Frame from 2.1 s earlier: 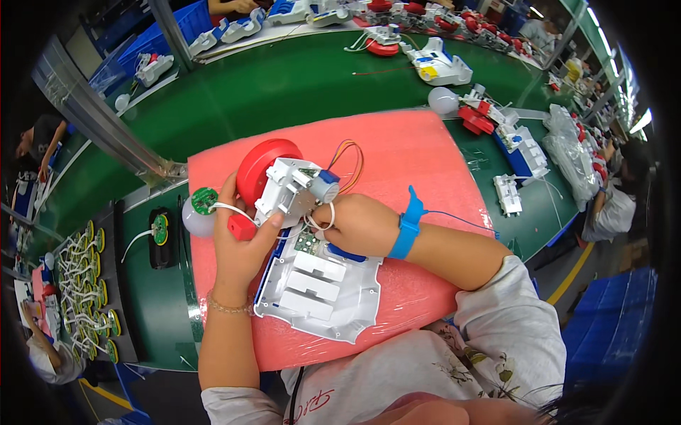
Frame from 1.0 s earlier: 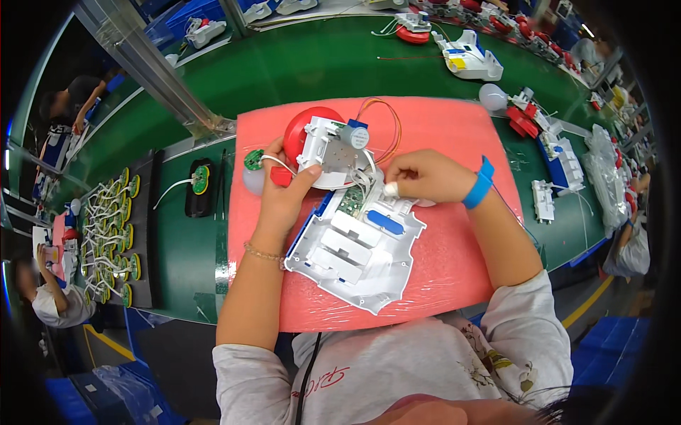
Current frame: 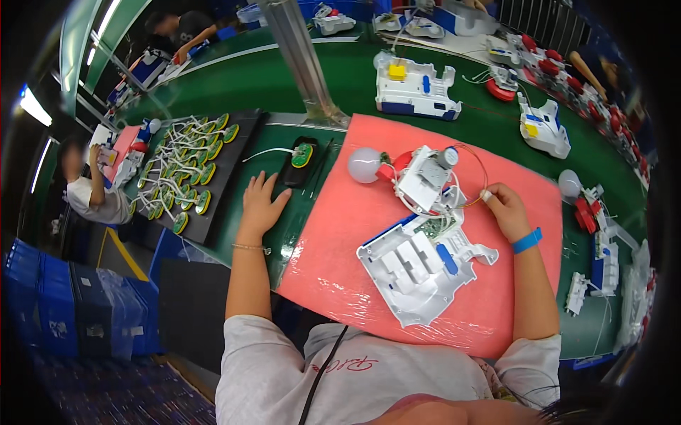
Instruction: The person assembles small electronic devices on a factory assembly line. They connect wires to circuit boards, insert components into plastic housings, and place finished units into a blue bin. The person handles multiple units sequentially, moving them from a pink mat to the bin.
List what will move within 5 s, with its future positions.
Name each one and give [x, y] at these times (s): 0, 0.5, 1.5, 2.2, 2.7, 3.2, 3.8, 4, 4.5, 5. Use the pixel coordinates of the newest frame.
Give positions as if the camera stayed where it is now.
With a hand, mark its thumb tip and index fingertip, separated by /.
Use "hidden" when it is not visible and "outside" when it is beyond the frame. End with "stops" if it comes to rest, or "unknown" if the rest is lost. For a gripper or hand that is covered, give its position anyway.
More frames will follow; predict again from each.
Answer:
yellow and green round circuit module with white wire: [302, 155] [302, 155] [316, 148] [319, 155] [332, 185] [400, 144] [411, 178] [409, 196] [401, 231] [382, 206]
white and blue housing with yellow part: [544, 130] [544, 130] [514, 111] [539, 125] stops
left hand: [284, 193]/[271, 175] [270, 169]/[271, 157] [302, 165]/[290, 165] [296, 151]/[298, 156] [395, 183]/[421, 188] [439, 148]/[457, 153] [439, 214]/[446, 215] [440, 231]/[446, 217] [425, 221]/[425, 207] [421, 215]/[409, 211]
right hand: [484, 194]/[482, 195] [482, 200]/[482, 200] [497, 134]/[498, 119] [527, 142]/[526, 125] [424, 241]/[410, 209] [460, 229]/[439, 219] [446, 240]/[436, 234] [442, 242]/[433, 234] [448, 234]/[430, 223] [431, 242]/[420, 236]

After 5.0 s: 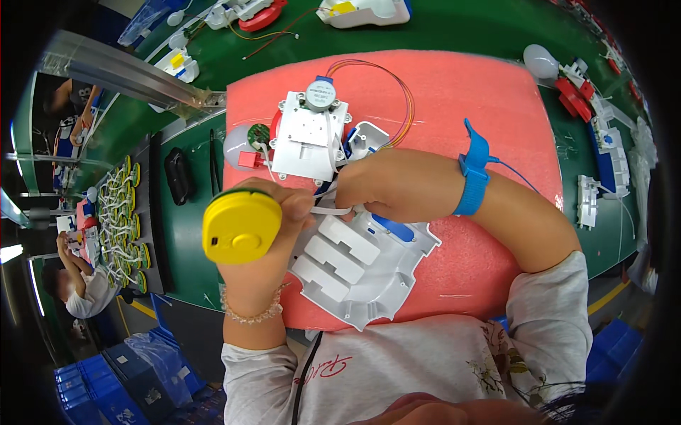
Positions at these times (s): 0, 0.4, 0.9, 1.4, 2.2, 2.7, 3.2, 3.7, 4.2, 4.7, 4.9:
white motor assembly with red wheel: [309, 135] [309, 135] [309, 135] [309, 135] [309, 135] [296, 137] outside outside outside stops
white and blue housing with circuit board: [356, 260] [356, 260] [356, 260] [356, 260] [356, 260] [341, 245] [381, 4] outside [193, 26] stops
white bulb on a wire: [240, 146] [240, 146] [240, 146] [240, 146] hidden hidden hidden outside outside stops
yellow and green round circuit module with white wire: [242, 225] [237, 230] [223, 218] [224, 216] [220, 145] [218, 131] hidden hidden hidden hidden hidden
left hand: [314, 199]/[296, 200] [318, 199]/[305, 206] [294, 200]/[282, 197] [297, 203]/[283, 199] [259, 150]/[239, 124] [243, 139]/[238, 125] [277, 119]/[265, 103] [304, 125]/[289, 105] [309, 140]/[302, 118] [312, 141]/[307, 117] unknown
right hand: [366, 206]/[346, 207] [368, 212]/[359, 213] [356, 219]/[352, 213] [349, 226]/[347, 218] [363, 157]/[373, 153] [339, 148]/[343, 152] outside/[430, 2] outside/[447, 1] [559, 71]/[551, 42] [588, 140]/[599, 120] [586, 130]/[594, 116]

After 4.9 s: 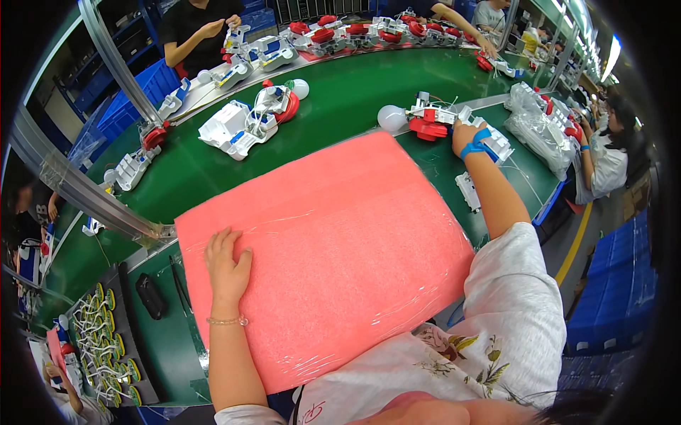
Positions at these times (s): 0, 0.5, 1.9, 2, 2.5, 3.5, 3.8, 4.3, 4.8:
white motor assembly with red wheel: [430, 119] [426, 110] [277, 251] [281, 258] [287, 265] [267, 241] [253, 237] [248, 230] [250, 231]
white and blue housing with circuit board: [488, 140] [483, 121] [332, 183] [321, 185] [314, 214] stops
white bulb on a wire: [392, 118] [384, 114] [230, 275] [228, 274] [347, 338] [330, 321] stops
right hand: [457, 139]/[460, 123] [450, 110]/[454, 101] [331, 227]/[315, 211] [337, 222]/[318, 207] [334, 240]/[311, 238] [314, 263]/[321, 257] [322, 241]/[312, 238] [311, 220]/[303, 220] [323, 212]/[314, 212]

